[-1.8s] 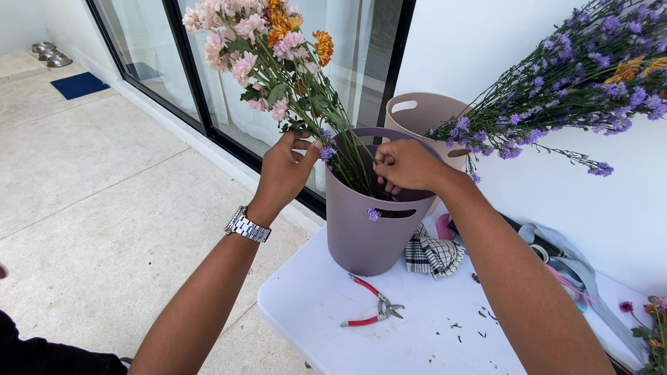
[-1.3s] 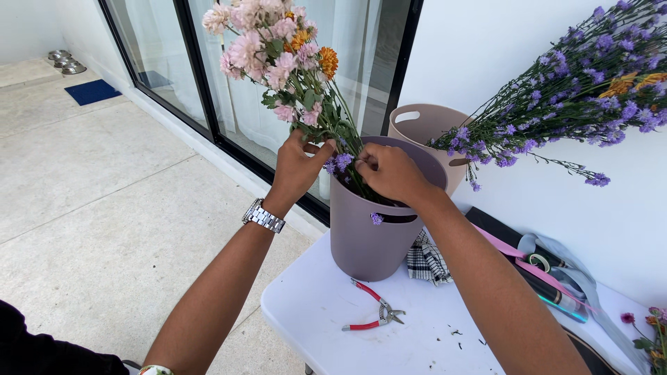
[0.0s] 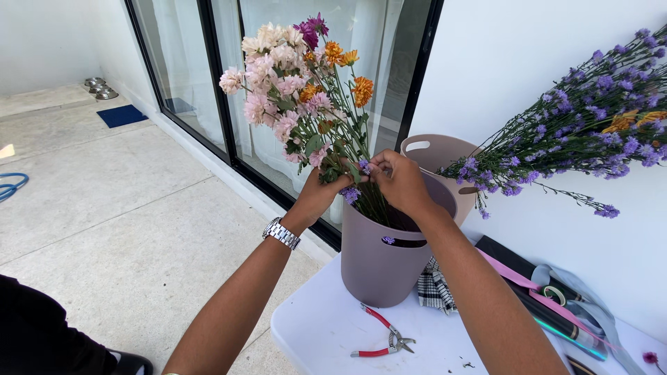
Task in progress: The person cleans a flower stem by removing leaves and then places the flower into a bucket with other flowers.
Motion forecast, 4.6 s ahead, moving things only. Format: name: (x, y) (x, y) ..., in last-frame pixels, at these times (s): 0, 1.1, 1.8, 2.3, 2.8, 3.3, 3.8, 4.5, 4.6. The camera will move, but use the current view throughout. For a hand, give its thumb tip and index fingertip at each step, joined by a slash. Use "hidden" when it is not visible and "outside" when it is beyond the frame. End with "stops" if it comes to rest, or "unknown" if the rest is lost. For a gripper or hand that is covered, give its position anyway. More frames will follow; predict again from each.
magenta chrysanthemum stem: (336, 99) (386, 113) (425, 125) (462, 140) (575, 202) (567, 249) (583, 271) (582, 281) (584, 285)
left hand: (357, 174)/(357, 159) (344, 163)/(335, 174) (391, 180)/(390, 165) (419, 211)/(419, 198) (453, 212)/(458, 206) (497, 264)/(503, 234) (477, 274)/(468, 225) (463, 269)/(463, 226) (463, 270)/(465, 228)
right hand: (372, 165)/(371, 166) (391, 155)/(385, 162) (409, 176)/(398, 184) (433, 186)/(419, 188) (478, 232)/(472, 225) (565, 251)/(542, 244) (586, 280)/(568, 268) (585, 293)/(569, 276) (588, 294)/(572, 280)

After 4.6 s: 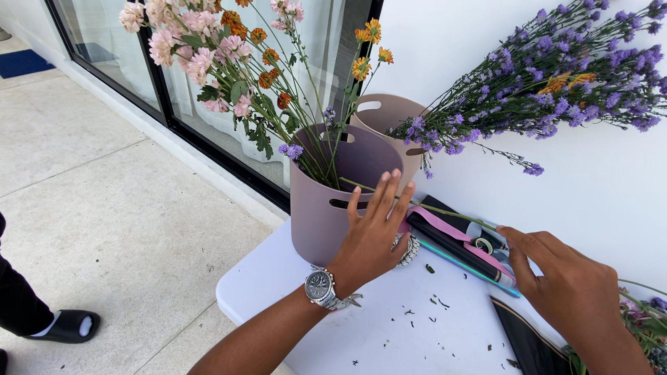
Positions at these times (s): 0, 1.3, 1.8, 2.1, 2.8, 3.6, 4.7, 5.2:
magenta chrysanthemum stem: (511, 234) outside outside outside outside outside outside outside
black-and-white checkered cloth: (409, 250) (438, 285) outside outside outside outside (417, 374) outside
left hand: (408, 227)/(411, 186) (438, 301)/(437, 264) outside/(464, 372) outside outside outside outside/(425, 369) outside
right hand: (513, 242)/(501, 231) outside outside outside outside outside outside outside

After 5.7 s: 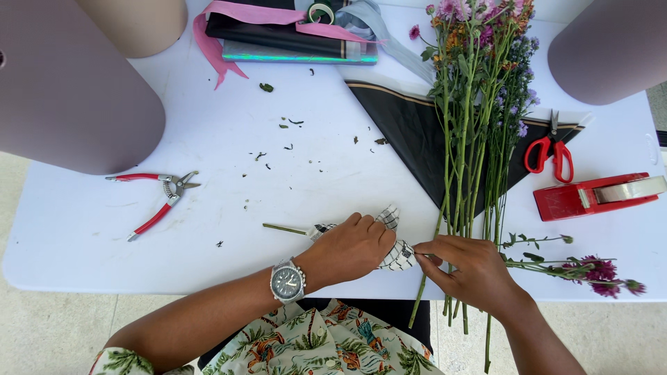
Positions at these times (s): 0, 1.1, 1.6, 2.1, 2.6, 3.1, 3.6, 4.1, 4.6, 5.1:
magenta chrysanthemum stem: (443, 253) (457, 238) (472, 222) (458, 216) (403, 199) (372, 196) (457, 204) (459, 213) stops
black-and-white checkered cloth: (384, 242) (301, 223) (229, 90) (190, 80) stops
red-handled pruning shears: (166, 191) (166, 191) (166, 191) (166, 191) (154, 197) (148, 215) (233, 203) (252, 205) (254, 205) (258, 203)
left hand: (379, 251)/(379, 236) (290, 243)/(289, 226) (232, 119)/(211, 88) (193, 182)/(181, 155) (181, 200)/(152, 175) (155, 217)/(145, 202) (255, 210)/(249, 212) (275, 216)/(270, 223) (275, 215)/(269, 224) (275, 213)/(272, 219)
right hand: (420, 257)/(415, 251) (444, 250)/(440, 233) (468, 234)/(468, 218) (457, 227)/(457, 218) (391, 208)/(389, 192) (354, 198)/(352, 190) (445, 213)/(448, 200) (450, 220)/(452, 208) stops

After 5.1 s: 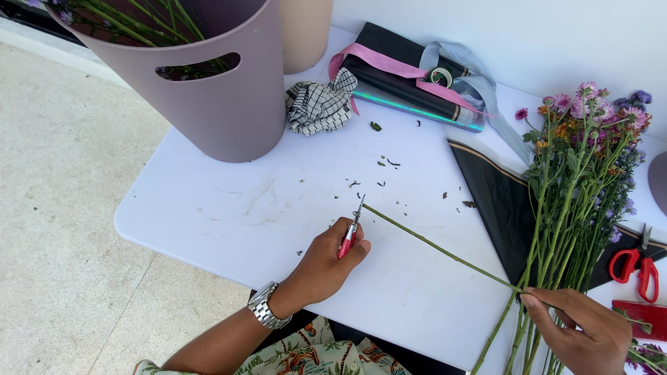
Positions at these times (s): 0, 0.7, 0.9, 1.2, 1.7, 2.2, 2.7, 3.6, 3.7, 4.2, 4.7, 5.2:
magenta chrysanthemum stem: (537, 299) (536, 301) (538, 302) (542, 304) (537, 299) (526, 295) (523, 293) (525, 309) (525, 312) (528, 314) (554, 328) (655, 328)
black-and-white checkered cloth: (320, 104) (320, 104) (320, 104) (320, 104) (320, 104) (320, 104) (324, 102) (358, 187) (343, 155) (318, 112) (318, 128) (318, 128)
red-handled pruning shears: (352, 229) (354, 229) (356, 229) (356, 232) (343, 227) (295, 211) (299, 208) stops
left hand: (365, 243)/(357, 247) (366, 240)/(357, 252) (368, 243)/(355, 254) (369, 243)/(348, 258) (357, 237)/(327, 252) (303, 236)/(298, 191) (329, 148)/(338, 112) (344, 186)/(377, 185) (330, 159)/(361, 153) (356, 162)/(362, 134) (464, 296)/(469, 303) (523, 349)/(529, 354)
right hand: (524, 303)/(529, 289) (524, 306)/(534, 293) (526, 305)/(538, 292) (528, 305)/(542, 295) (521, 299)/(534, 290) (515, 297)/(525, 288) (507, 294)/(515, 286) (509, 308)/(524, 308) (511, 309)/(526, 310) (513, 316)/(523, 309) (534, 331)/(532, 327) (645, 334)/(626, 301)

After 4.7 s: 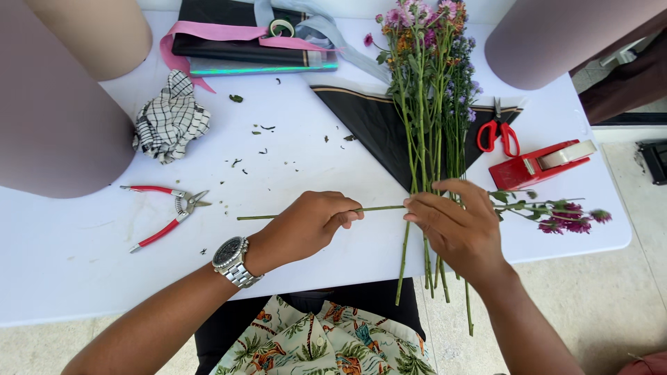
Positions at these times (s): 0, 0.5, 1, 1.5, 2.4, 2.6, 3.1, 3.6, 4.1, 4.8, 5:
magenta chrysanthemum stem: (422, 206) (487, 170) (462, 127) (425, 120) (410, 137) (408, 140) (402, 144) (409, 150) hidden hidden hidden
mixed flower bouquet: (429, 120) (429, 120) (429, 120) (429, 120) (433, 122) (431, 121) (437, 123) (449, 120) (455, 121) hidden hidden
left hand: (352, 216)/(361, 220) (412, 235)/(421, 238) (428, 134)/(431, 137) (429, 102)/(435, 100) (413, 102)/(408, 98) (408, 108)/(403, 104) (422, 114)/(389, 111) (430, 116)/(395, 112) (394, 121)/(388, 124) (274, 231)/(281, 226) (147, 232)/(159, 229)
right hand: (406, 216)/(404, 213) (477, 178)/(465, 160) (452, 141)/(445, 133) (426, 139)/(428, 128) (426, 122)/(428, 108) (420, 120)/(426, 101) (425, 140)/(433, 147) (428, 135)/(434, 141) (433, 125)/(432, 127) (278, 196)/(274, 192) (193, 200)/(190, 198)

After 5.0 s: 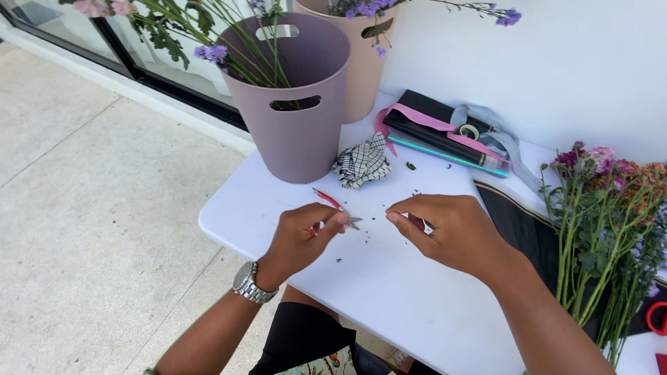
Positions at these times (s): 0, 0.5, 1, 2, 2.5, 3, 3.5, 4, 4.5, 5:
small purple flower sprig: hidden hidden hidden (273, 90) (297, 45) (267, 34) (322, 28) (376, 51) (372, 76) (388, 87)
left hand: (347, 220)/(351, 223) (209, 90)/(214, 92) (199, 52)/(200, 49) (205, 50)/(213, 39) (273, 67)/(269, 59) (277, 49)/(272, 52) (303, 83)/(301, 67) (319, 82)/(322, 74) (317, 83)/(312, 49) (327, 117)/(325, 59)
right hand: (393, 215)/(389, 214) (306, 69)/(301, 64) (248, 82)/(248, 73) (285, 111)/(279, 108) (288, 55)/(288, 48) (293, 77)/(290, 45) (311, 48)/(309, 45) (342, 60)/(336, 55) (348, 81)/(347, 74) (380, 93)/(380, 92)

